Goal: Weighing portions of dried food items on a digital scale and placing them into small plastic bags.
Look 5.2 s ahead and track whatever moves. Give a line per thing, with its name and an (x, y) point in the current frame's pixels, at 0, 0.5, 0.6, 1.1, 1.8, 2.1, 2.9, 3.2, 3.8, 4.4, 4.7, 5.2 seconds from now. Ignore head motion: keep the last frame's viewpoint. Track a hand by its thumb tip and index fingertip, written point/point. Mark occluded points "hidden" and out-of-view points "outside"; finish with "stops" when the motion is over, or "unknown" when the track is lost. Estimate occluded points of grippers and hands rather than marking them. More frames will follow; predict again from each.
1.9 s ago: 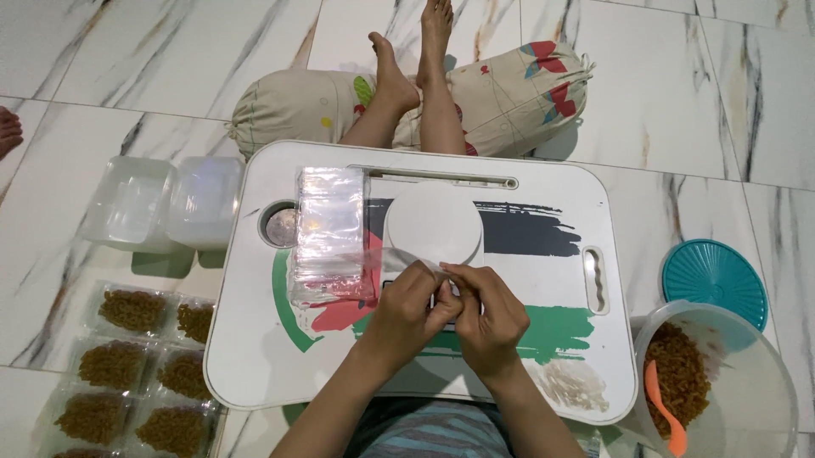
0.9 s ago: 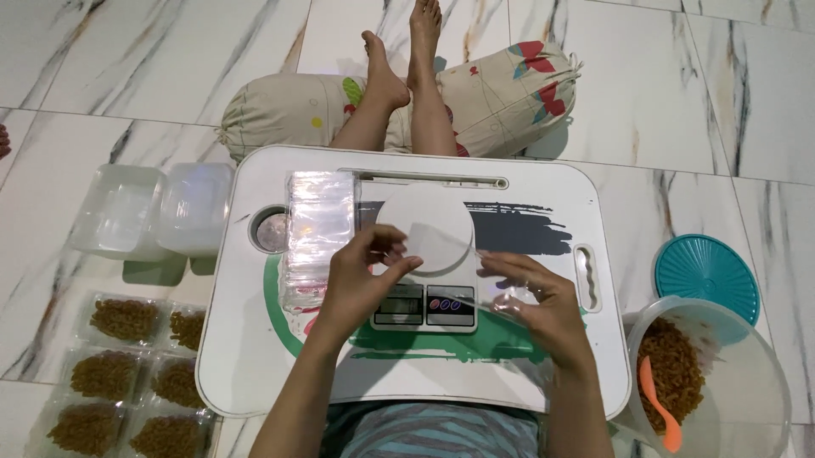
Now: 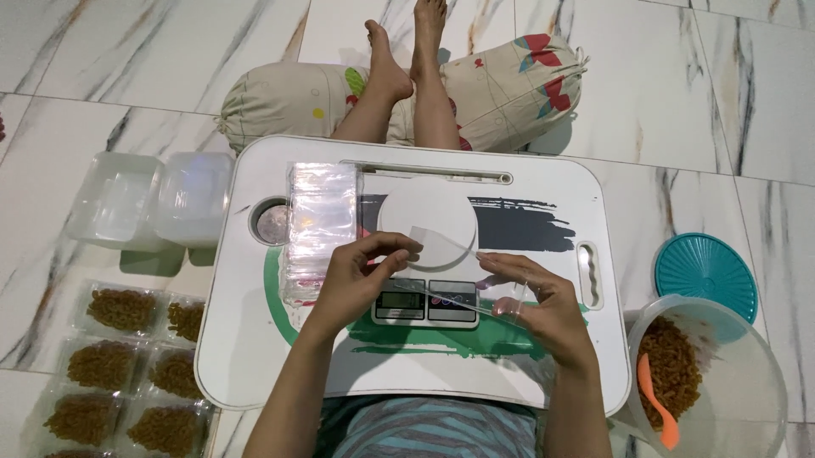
small clear plastic bag: (458, 274) (459, 274) (459, 275) (455, 276) (452, 258) (456, 269) (411, 277) (411, 282) (410, 284) (415, 288) (421, 298) (449, 297)
orange plastic scoop: (653, 394) (653, 394) (653, 394) (653, 394) (653, 394) (653, 394) (661, 368) (718, 383) (666, 355) (705, 351) (691, 340) (537, 296)
left hand: (407, 255)/(414, 247) (402, 258)/(411, 252) (404, 263)/(411, 254) (396, 248)/(402, 249) (383, 259)/(391, 271) (465, 313)/(478, 244) (423, 317)/(418, 245) (423, 322)/(415, 252) (422, 327)/(412, 257) (424, 325)/(419, 262) (446, 323)/(435, 260) (463, 326)/(459, 258)
right hand: (485, 308)/(484, 261) (489, 311)/(483, 263) (488, 312)/(482, 266) (488, 306)/(481, 260) (485, 299)/(479, 254) (466, 297)/(467, 257) (654, 391)/(660, 409) (719, 394)/(715, 406) (673, 380)/(661, 390) (729, 399)/(704, 393) (739, 381)/(724, 392) (587, 299)/(580, 301)

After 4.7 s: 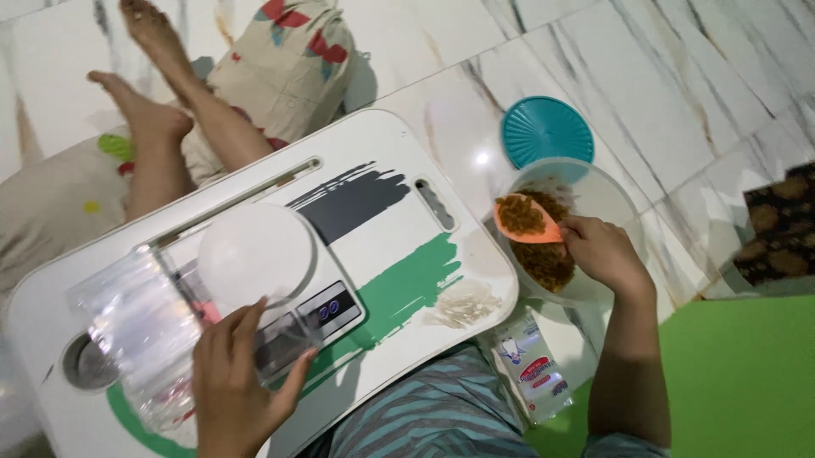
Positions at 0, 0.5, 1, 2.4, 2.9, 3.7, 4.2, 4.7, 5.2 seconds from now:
small clear plastic bag: (280, 341) (298, 327) (289, 325) (254, 251) (254, 251) (254, 251) (254, 251) (263, 257) (261, 262)
orange plastic scoop: (530, 221) (361, 283) (292, 301) (478, 229) (535, 219) (528, 224) (536, 223) (537, 213) (352, 209)
left hand: (311, 351)/(261, 303) (322, 347)/(275, 291) (327, 340)/(265, 288) (198, 250)/(143, 208) (96, 289)/(36, 285) (113, 293)/(67, 289) (46, 315)/(27, 299) (321, 273)/(264, 193) (305, 271)/(256, 210)
right hand: (571, 235)/(568, 249) (404, 258)/(409, 259) (354, 279)/(367, 286) (516, 237)/(513, 239) (551, 244)/(554, 245) (545, 246)/(545, 247) (553, 254)/(551, 247) (571, 245)/(565, 239) (415, 227)/(405, 212)

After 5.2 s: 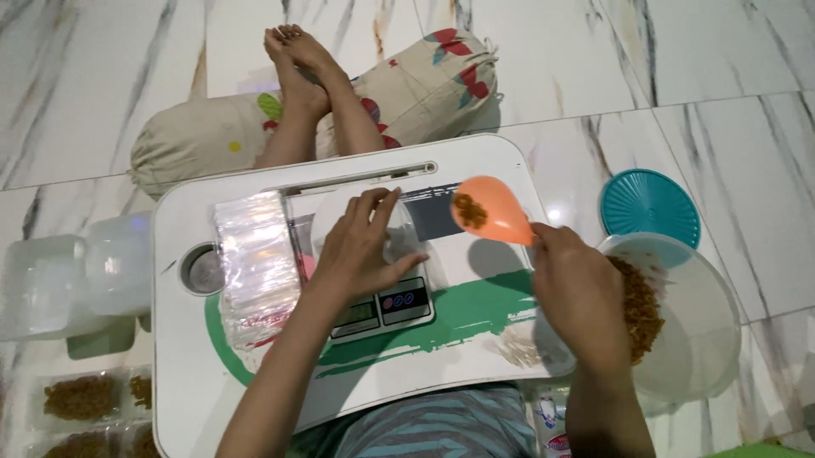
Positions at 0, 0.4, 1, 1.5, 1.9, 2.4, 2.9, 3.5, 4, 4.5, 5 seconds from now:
small clear plastic bag: (382, 235) (370, 243) (370, 246) (354, 235) (355, 227) (355, 227) (355, 227) (355, 227) (358, 232) (360, 243) (365, 236)
orange plastic scoop: (495, 212) (437, 216) (434, 207) (490, 228) (579, 247) (615, 257) (627, 285) (602, 301) (592, 319) stops
left hand: (419, 256)/(397, 189) (417, 261)/(393, 192) (416, 255)/(388, 187) (401, 245)/(386, 182) (272, 200)/(235, 170) (247, 212)/(213, 191) (248, 221)/(215, 198) (251, 220)/(220, 198) (212, 217)/(192, 200) (302, 271)/(294, 209) (371, 281)/(363, 246)
right hand: (544, 248)/(533, 232) (491, 244)/(477, 225) (484, 234)/(473, 213) (537, 263)/(535, 249) (609, 287)/(618, 285) (632, 300)/(646, 290) (649, 323)/(656, 313) (623, 304)/(632, 309) (404, 232)/(423, 217) (399, 229)/(401, 214) (386, 243)/(402, 179)

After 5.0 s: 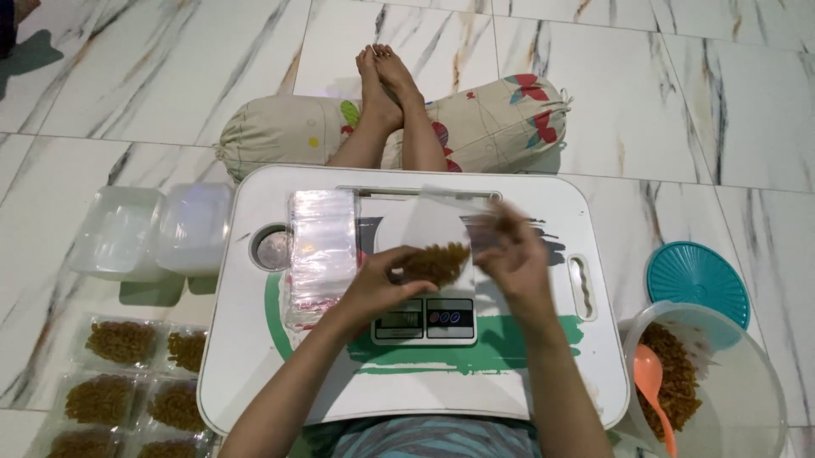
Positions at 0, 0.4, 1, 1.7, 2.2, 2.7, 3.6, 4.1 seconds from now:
left hand: (437, 291)/(434, 257) (431, 268)/(423, 268) (438, 276)/(424, 274) (430, 265)/(422, 277) (426, 261)/(420, 253) (438, 291)/(434, 262) (438, 280)/(434, 275) (440, 275)/(430, 281)
right hand: (470, 257)/(490, 201) (433, 277)/(441, 260) (431, 276)/(438, 270) (438, 267)/(437, 271) (433, 267)/(436, 282) (463, 245)/(449, 261) (432, 289)/(441, 259) (437, 276)/(443, 270)

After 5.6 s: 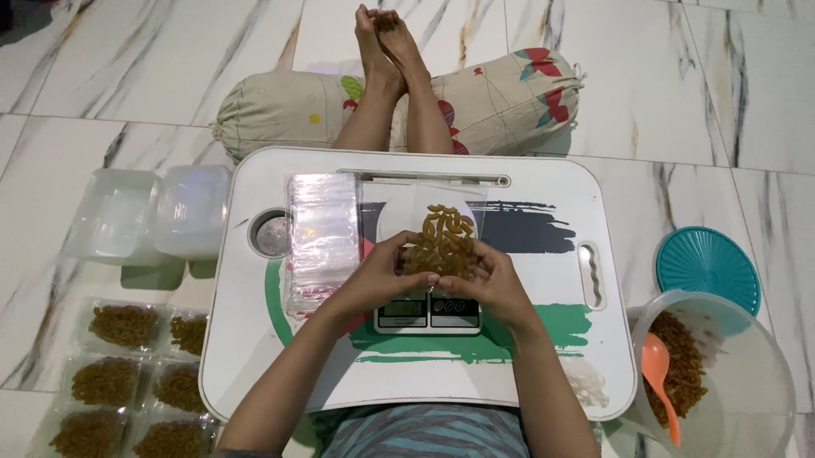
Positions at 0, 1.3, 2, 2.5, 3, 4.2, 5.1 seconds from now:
small clear plastic bag: (444, 237) outside outside outside outside hidden hidden
small clear plastic bag: hidden hidden hidden hidden (307, 255) (413, 280) (405, 270)
left hand: (435, 281)/(432, 249) outside outside outside (152, 338)/(118, 321) (336, 340)/(298, 278) (409, 331)/(402, 307)
right hand: (435, 285)/(443, 251) (527, 215)/(486, 244) unknown

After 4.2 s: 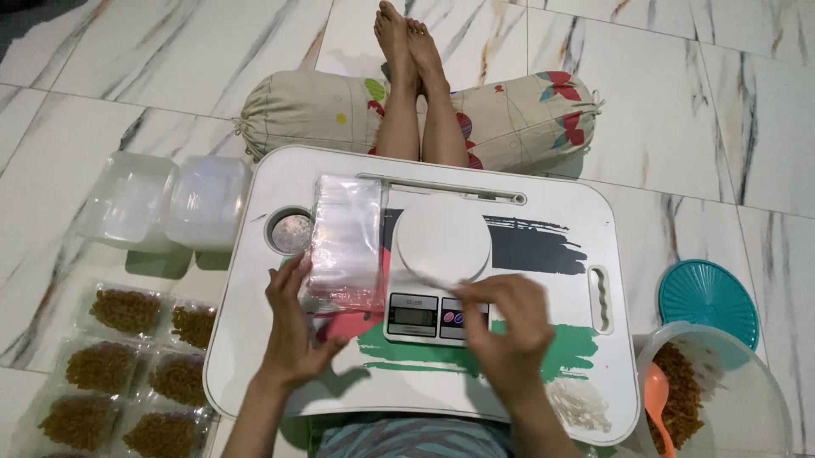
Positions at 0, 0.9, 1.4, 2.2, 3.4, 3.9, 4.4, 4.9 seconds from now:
small clear plastic bag: (439, 277) (432, 267) (440, 265) (449, 267) (457, 258) (461, 252) (471, 247) (450, 245)
left hand: (353, 332)/(318, 266) (431, 328)/(427, 304) (434, 334)/(432, 312) (439, 341)/(435, 320) (441, 325)/(450, 307) (453, 321)/(458, 302) (454, 323)/(465, 302) (462, 322)/(458, 296)
right hand: (461, 299)/(457, 292) (440, 336)/(433, 308) (441, 338)/(437, 317) (449, 341)/(443, 324) (454, 328)/(448, 311) (457, 322)/(454, 304) (457, 324)/(457, 312) (464, 315)/(464, 296)

